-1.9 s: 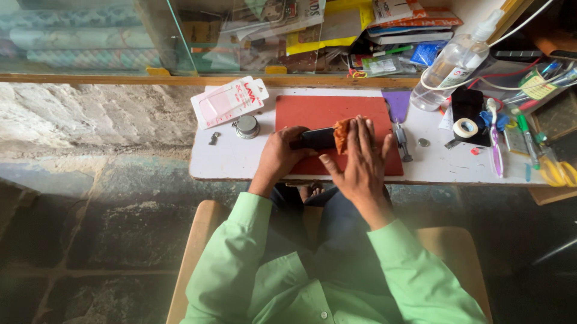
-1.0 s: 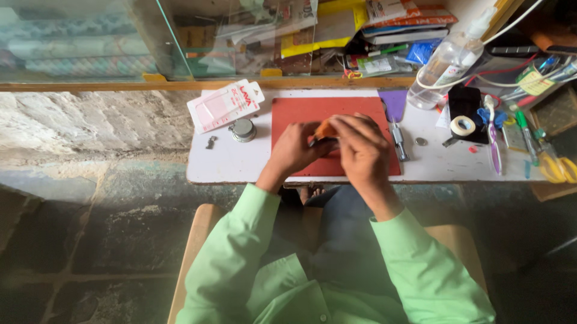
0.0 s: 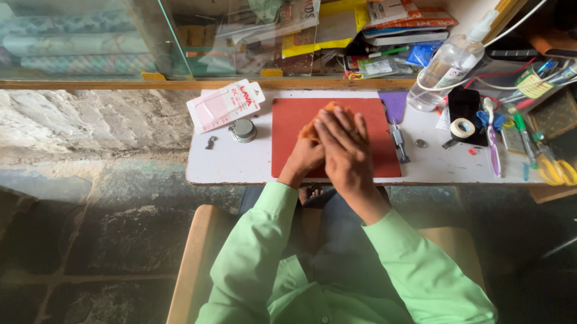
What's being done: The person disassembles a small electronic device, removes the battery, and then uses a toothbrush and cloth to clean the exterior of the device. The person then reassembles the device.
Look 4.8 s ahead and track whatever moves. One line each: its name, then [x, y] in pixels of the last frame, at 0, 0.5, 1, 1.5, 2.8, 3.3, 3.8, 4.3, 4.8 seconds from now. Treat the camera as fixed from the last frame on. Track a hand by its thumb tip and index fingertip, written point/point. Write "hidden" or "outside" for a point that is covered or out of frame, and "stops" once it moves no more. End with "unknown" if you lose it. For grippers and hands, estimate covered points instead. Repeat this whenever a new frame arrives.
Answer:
black keypad mobile phone: [318, 134] [309, 134] [335, 142] [328, 142] [332, 142] [331, 143] [339, 145] [328, 133] [325, 138]
orange cleaning cloth: [316, 127] [322, 132] [359, 135] [330, 136] [347, 139] [349, 140] [352, 126] [370, 127] [321, 119]
left hand: [337, 138]/[337, 113] [315, 143]/[314, 127] [312, 134]/[324, 129] [295, 122]/[329, 131] [330, 157]/[333, 131] [329, 156]/[333, 135] [342, 160]/[338, 148] [342, 134]/[342, 118] [342, 137]/[342, 120]
right hand: [334, 136]/[327, 117] [333, 141]/[326, 127] [368, 145]/[366, 128] [300, 168]/[319, 137] [333, 151]/[351, 125] [342, 147]/[356, 125] [358, 133]/[355, 121] [374, 125]/[371, 122] [325, 127]/[332, 109]

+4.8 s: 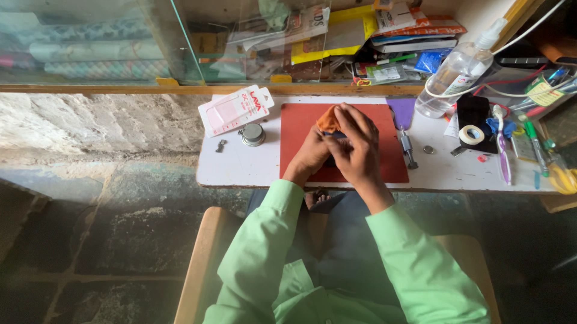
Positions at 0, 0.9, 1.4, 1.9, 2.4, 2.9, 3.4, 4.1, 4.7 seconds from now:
black keypad mobile phone: [331, 140] [340, 153] [337, 143] [336, 143] [332, 140] [334, 141] [336, 134] [332, 147] [331, 133]
orange cleaning cloth: [328, 121] [342, 139] [347, 128] [352, 128] [347, 131] [348, 132] [346, 147] [341, 127] [338, 140]
left hand: [348, 139]/[349, 122] [354, 152]/[355, 139] [321, 116]/[345, 119] [336, 122]/[348, 122] [316, 108]/[343, 117] [321, 109]/[347, 117] [317, 106]/[348, 117] [304, 107]/[345, 119] [303, 106]/[341, 119]
right hand: [332, 129]/[339, 110] [339, 123]/[342, 121] [344, 122]/[343, 117] [347, 131]/[350, 103] [336, 147]/[341, 110] [344, 122]/[349, 113] [331, 152]/[353, 114] [333, 125]/[341, 111] [328, 134]/[338, 111]

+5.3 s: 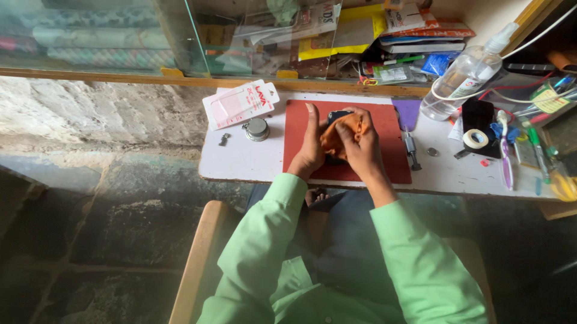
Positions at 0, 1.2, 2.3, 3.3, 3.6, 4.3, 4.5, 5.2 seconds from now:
black keypad mobile phone: [336, 136] [338, 132] [335, 131] [336, 131] [334, 129] [343, 125] [339, 145] [341, 149]
orange cleaning cloth: [341, 134] [335, 160] [346, 150] [352, 155] [347, 154] [348, 133] [355, 119] [356, 116]
left hand: [306, 108]/[348, 119] [320, 100]/[351, 121] [317, 103]/[342, 118] [319, 101]/[341, 114] [317, 102]/[344, 108] [308, 102]/[350, 114] [324, 109]/[355, 111] [338, 116]/[358, 126]
right hand: [336, 126]/[346, 109] [326, 164]/[345, 120] [344, 152]/[344, 125] [341, 163]/[348, 115] [339, 164]/[349, 118] [333, 133]/[357, 102] [348, 111]/[353, 106] [355, 114]/[357, 104]

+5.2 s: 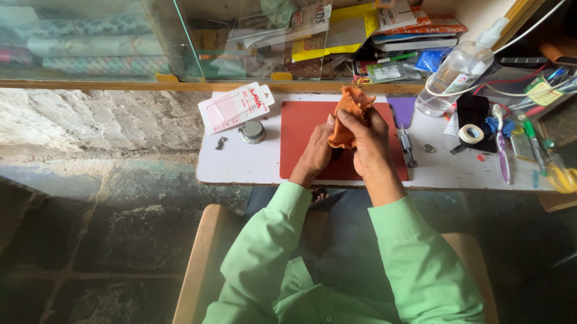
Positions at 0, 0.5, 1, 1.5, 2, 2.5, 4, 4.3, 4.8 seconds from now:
black keypad mobile phone: [336, 148] [337, 149] [328, 132] [331, 132] [334, 144] [338, 126] [333, 146] stops
orange cleaning cloth: [350, 115] [349, 115] [347, 132] [343, 118] [341, 116] [341, 148] [342, 122] [345, 116] [345, 116]
left hand: [332, 116]/[352, 125] [332, 116]/[351, 127] [312, 105]/[338, 112] [316, 103]/[340, 117] [308, 106]/[349, 120] [307, 103]/[350, 118] [313, 107]/[343, 111] [315, 108]/[340, 115] [317, 106]/[344, 112]
right hand: [348, 114]/[350, 104] [350, 113]/[350, 109] [337, 137]/[341, 125] [335, 121]/[343, 115] [335, 115]/[342, 106] [328, 147]/[344, 114] [336, 112]/[341, 112] [349, 104]/[348, 101] [345, 107]/[344, 108]

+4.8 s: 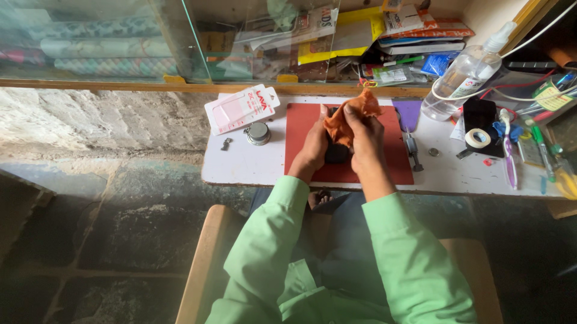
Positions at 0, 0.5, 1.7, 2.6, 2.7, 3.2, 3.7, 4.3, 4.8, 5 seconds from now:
black keypad mobile phone: [336, 146] [334, 131] [333, 131] [330, 133] [330, 133] [332, 135] [335, 137] [335, 137] [331, 136] [335, 140]
orange cleaning cloth: [350, 117] [358, 132] [367, 135] [341, 129] [342, 133] [340, 133] [349, 117] [350, 116] [344, 132] [346, 113]
left hand: [322, 107]/[349, 113] [315, 102]/[342, 112] [308, 102]/[340, 104] [312, 102]/[350, 110] [308, 103]/[350, 112] [305, 107]/[348, 113] [307, 105]/[349, 113] [309, 106]/[351, 114] [307, 109]/[348, 118] [308, 107]/[345, 117]
right hand: [350, 109]/[349, 109] [348, 140]/[349, 132] [376, 132]/[374, 125] [335, 134]/[348, 103] [335, 137]/[346, 104] [336, 131]/[342, 109] [351, 112]/[345, 108] [347, 116]/[343, 113] [344, 127]/[342, 115] [342, 113]/[342, 107]

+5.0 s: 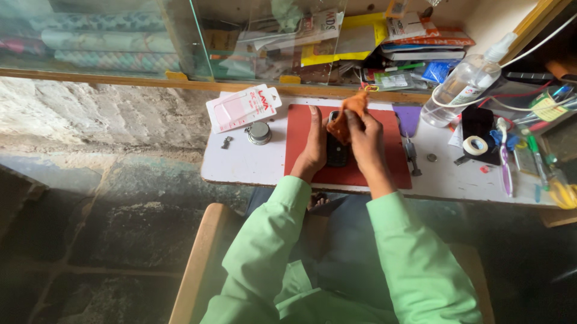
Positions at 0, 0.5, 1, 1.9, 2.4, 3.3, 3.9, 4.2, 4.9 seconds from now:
black keypad mobile phone: [337, 143] [336, 138] [340, 147] [338, 138] [339, 143] [334, 133] [331, 131] [332, 124] [331, 122]
orange cleaning cloth: [349, 116] [351, 139] [349, 116] [353, 139] [349, 114] [406, 135] [352, 144] [341, 146] [339, 141]
left hand: [311, 110]/[347, 120] [310, 107]/[354, 118] [313, 110]/[352, 124] [312, 108]/[355, 119] [310, 108]/[353, 117] [289, 101]/[348, 109] [309, 102]/[342, 109] [316, 105]/[341, 109] [319, 107]/[342, 108]
right hand: [345, 116]/[345, 110] [349, 144]/[348, 118] [353, 112]/[353, 113] [349, 139]/[352, 121] [355, 109]/[349, 111] [414, 127]/[404, 123] [353, 150]/[352, 138] [332, 151]/[354, 131] [336, 143]/[349, 130]

